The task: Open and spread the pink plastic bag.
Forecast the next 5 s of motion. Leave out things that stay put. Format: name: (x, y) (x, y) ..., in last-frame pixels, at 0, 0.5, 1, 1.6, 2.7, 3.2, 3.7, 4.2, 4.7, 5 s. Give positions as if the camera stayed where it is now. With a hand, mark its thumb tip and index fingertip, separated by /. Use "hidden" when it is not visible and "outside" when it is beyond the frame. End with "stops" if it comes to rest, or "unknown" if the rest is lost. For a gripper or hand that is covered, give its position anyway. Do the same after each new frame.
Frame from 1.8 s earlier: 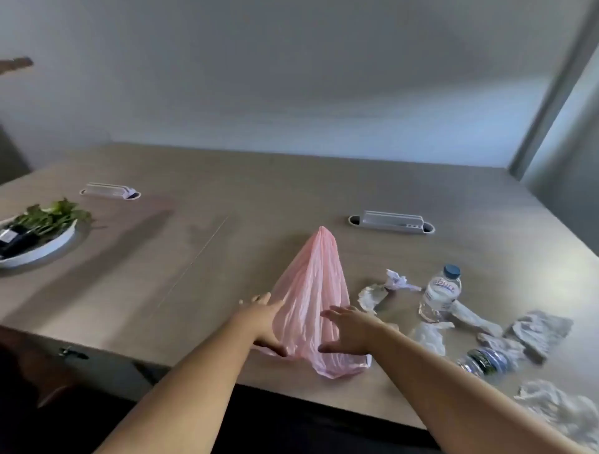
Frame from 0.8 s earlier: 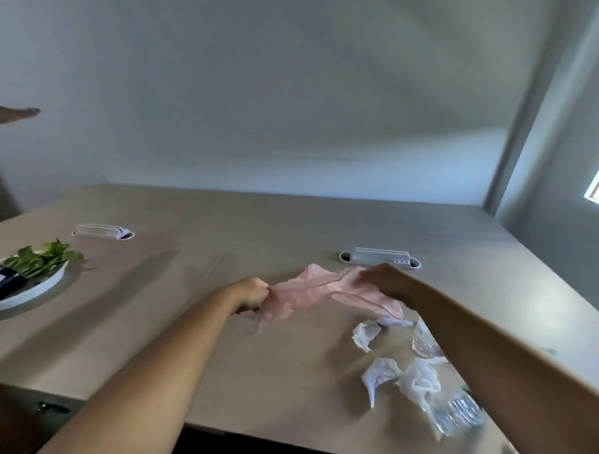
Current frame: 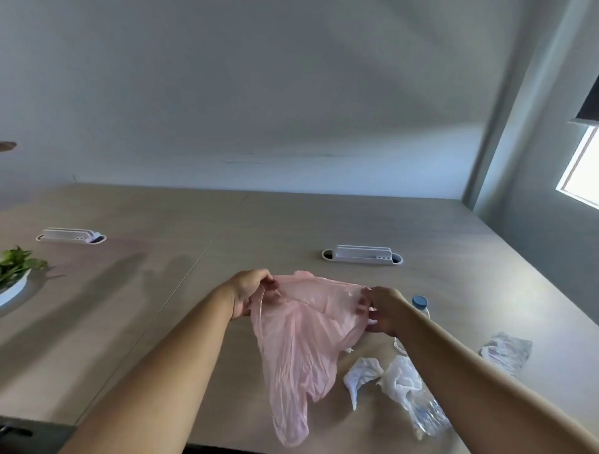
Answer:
pink plastic bag: (302, 337) (298, 360) (320, 349) (296, 337) (314, 344) (341, 361) (335, 315) (332, 355) (329, 328) (326, 312)
left hand: (270, 280)/(277, 288) (255, 283)/(244, 285) (286, 276)/(290, 273) (232, 302)/(238, 279) (239, 296)/(251, 286) (305, 285)/(313, 283) (273, 253)/(278, 254) (305, 334)/(302, 288) (298, 249)/(300, 248) (272, 249)/(271, 249)
right hand: (362, 297)/(356, 299) (335, 295)/(334, 300) (349, 328)/(346, 281) (353, 287)/(345, 293) (369, 274)/(370, 288) (335, 278)/(347, 268) (375, 278)/(373, 288) (352, 274)/(364, 295) (357, 318)/(376, 272) (367, 288)/(375, 296)

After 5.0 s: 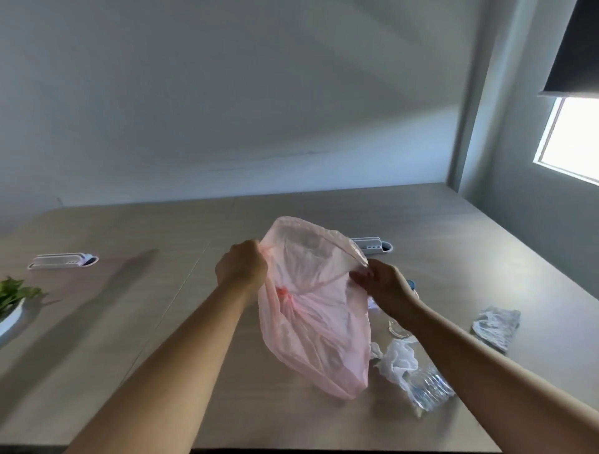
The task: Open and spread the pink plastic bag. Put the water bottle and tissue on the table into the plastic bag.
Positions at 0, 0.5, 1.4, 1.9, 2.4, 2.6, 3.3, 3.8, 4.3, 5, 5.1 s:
pink plastic bag: (314, 304) (310, 345) (294, 304) (290, 313) (294, 334) (304, 329) (313, 330) (291, 340) (299, 327) (293, 335) (292, 334)
water bottle with white label and blue cap: (402, 318) (402, 318) (402, 318) (357, 269) (310, 335) (311, 344) (311, 344) (311, 344) (311, 344) (311, 344) hidden
ribbed water bottle with green label: (431, 389) (431, 389) (431, 389) (431, 389) (431, 389) (431, 389) (409, 341) (305, 317) (308, 308) stops
bunch of crumpled white tissues: (396, 361) (396, 361) (396, 361) (396, 361) (396, 361) (396, 361) (396, 361) (396, 361) (396, 361) (313, 316) (314, 346)
left hand: (256, 250)/(256, 250) (256, 310)/(251, 272) (261, 247)/(270, 218) (275, 274)/(272, 242) (297, 295)/(295, 260) (307, 297)/(301, 260) (308, 302)/(307, 267) (295, 307)/(295, 268) (295, 299)/(290, 262) (290, 302)/(286, 263) (292, 301)/(284, 262)
right hand: (351, 277)/(359, 284) (338, 270)/(336, 288) (394, 293)/(393, 278) (364, 251)/(360, 249) (319, 336)/(312, 328) (372, 315)/(353, 310) (430, 353)/(409, 323) (299, 337)/(302, 306) (360, 355)/(375, 327) (305, 303)/(301, 299) (291, 337)/(285, 316)

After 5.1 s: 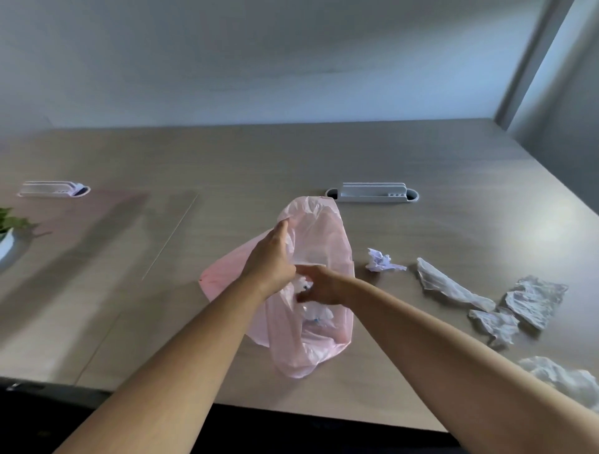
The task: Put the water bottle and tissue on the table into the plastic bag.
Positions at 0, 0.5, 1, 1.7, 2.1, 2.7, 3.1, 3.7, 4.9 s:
pink plastic bag: (292, 300) (298, 290) (298, 291) (300, 290) (366, 300) (391, 299) (386, 294) stops
small crumpled purplish tissue: (382, 262) (382, 262) (349, 255) (321, 276) (321, 276) hidden hidden hidden hidden
small crumpled white tissue: (495, 325) (495, 325) (495, 325) (495, 325) (495, 325) (492, 325) (476, 331) hidden hidden
large crumpled white tissue: (562, 379) (562, 379) (562, 379) (562, 379) (562, 379) (598, 355) (535, 327) hidden hidden
flat wrinkled white tissue: (535, 301) (535, 301) (535, 301) (535, 301) (535, 301) (535, 301) (535, 301) (535, 301) (398, 293)
left hand: (294, 261)/(288, 213) (305, 261)/(302, 216) (303, 262)/(300, 218) (296, 262)/(298, 212) (361, 267)/(367, 219) (387, 269)/(391, 224) (374, 268)/(378, 223) (374, 259)/(372, 213) (378, 255)/(373, 211)
right hand: (292, 299)/(286, 273) (374, 269)/(366, 245) (343, 254)/(341, 253) (357, 299)/(351, 287) (440, 318)/(427, 292) (504, 323)/(492, 321) (481, 324)/(468, 324) (373, 294)/(364, 274) (389, 286)/(381, 276)

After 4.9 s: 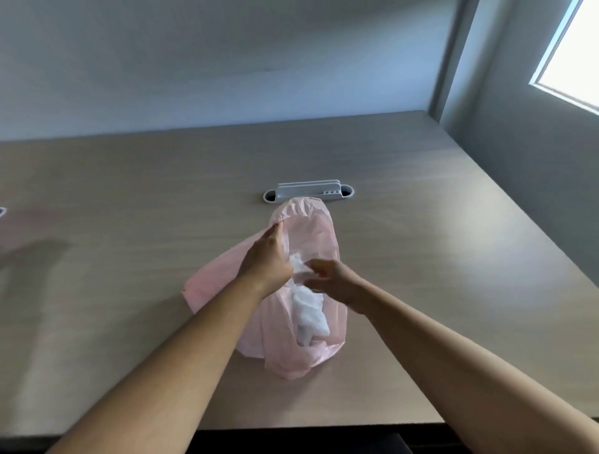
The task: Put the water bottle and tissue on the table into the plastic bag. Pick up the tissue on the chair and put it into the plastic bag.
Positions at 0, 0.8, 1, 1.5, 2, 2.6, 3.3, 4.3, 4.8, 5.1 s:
pink plastic bag: (281, 298) (270, 269) (265, 252) (293, 250) (307, 255) (306, 298) (290, 298) stops
black mesh office chair: (337, 443) (337, 443) (337, 443) (337, 443) (337, 443) (337, 443) (337, 443) outside outside outside
left hand: (286, 259)/(280, 214) (195, 262)/(194, 206) (176, 238)/(155, 185) (217, 251)/(191, 197) (233, 279)/(223, 217) (237, 339)/(226, 262) outside outside unknown
right hand: (302, 288)/(295, 279) (334, 251)/(326, 255) (326, 180)/(317, 181) (375, 153)/(352, 153) (390, 187)/(382, 189) (399, 258)/(418, 262) outside outside unknown

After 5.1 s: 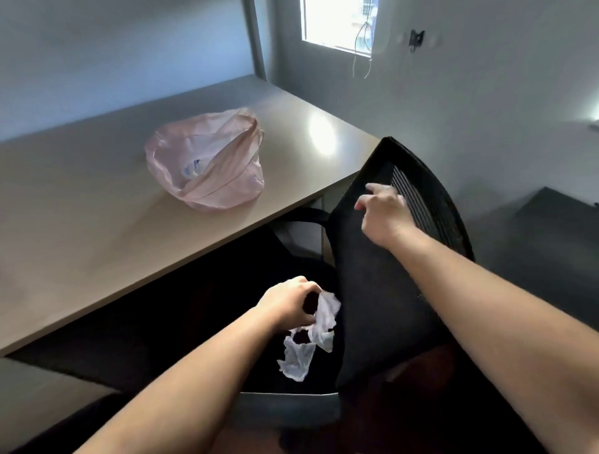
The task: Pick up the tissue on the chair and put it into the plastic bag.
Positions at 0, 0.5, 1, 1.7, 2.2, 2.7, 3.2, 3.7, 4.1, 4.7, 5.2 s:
black mesh office chair: (374, 281) (374, 281) (374, 281) (374, 281) (374, 281) (374, 281) (380, 229) (379, 243) (348, 253) (282, 285) (255, 259)
torn white tissue: (297, 357) (297, 357) (305, 312) (189, 134) (192, 157) hidden hidden hidden hidden hidden hidden
pointed white tissue: (325, 318) (323, 296) (324, 302) (239, 123) (203, 150) hidden hidden hidden hidden hidden hidden
left hand: (319, 319)/(324, 290) (305, 355)/(303, 311) (314, 339)/(312, 344) (194, 153)/(197, 151) (182, 155)/(183, 143) (226, 131)/(229, 124) (512, 268)/(443, 224) (475, 308)/(438, 257) (358, 341)/(337, 292) (263, 287)/(237, 280) (226, 237)/(198, 247)
right hand: (369, 215)/(358, 204) (318, 313)/(323, 294) (330, 307)/(326, 309) (247, 131)/(241, 131) (214, 139)/(205, 136) (271, 103)/(263, 102) (444, 208)/(447, 204) (468, 187)/(443, 178) (395, 229)/(372, 196) (314, 257)/(321, 227) (284, 220)/(283, 202)

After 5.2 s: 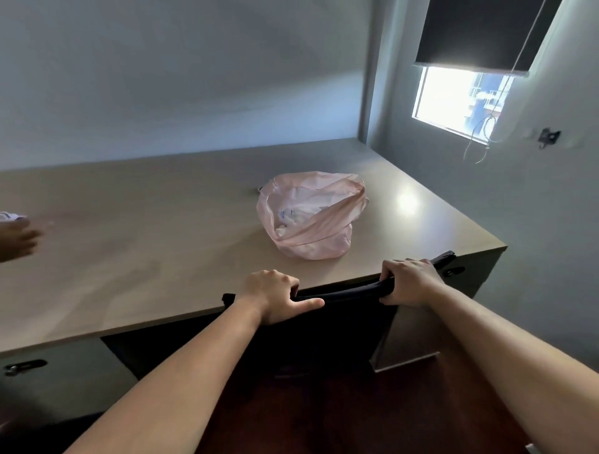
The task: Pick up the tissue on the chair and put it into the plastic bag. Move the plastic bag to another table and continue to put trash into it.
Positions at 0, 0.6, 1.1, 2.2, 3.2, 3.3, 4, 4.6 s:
pink plastic bag: (312, 214) (312, 214) (315, 212) (567, 193) outside outside outside outside
black mesh office chair: (332, 323) (386, 256) (386, 256) (386, 256) hidden hidden hidden hidden
left hand: (322, 300)/(290, 298) (305, 249)/(288, 256) (289, 209)/(275, 201) (484, 146)/(510, 106) outside outside unknown
right hand: (378, 296)/(380, 275) (360, 264)/(358, 255) (342, 196)/(341, 192) outside outside outside unknown

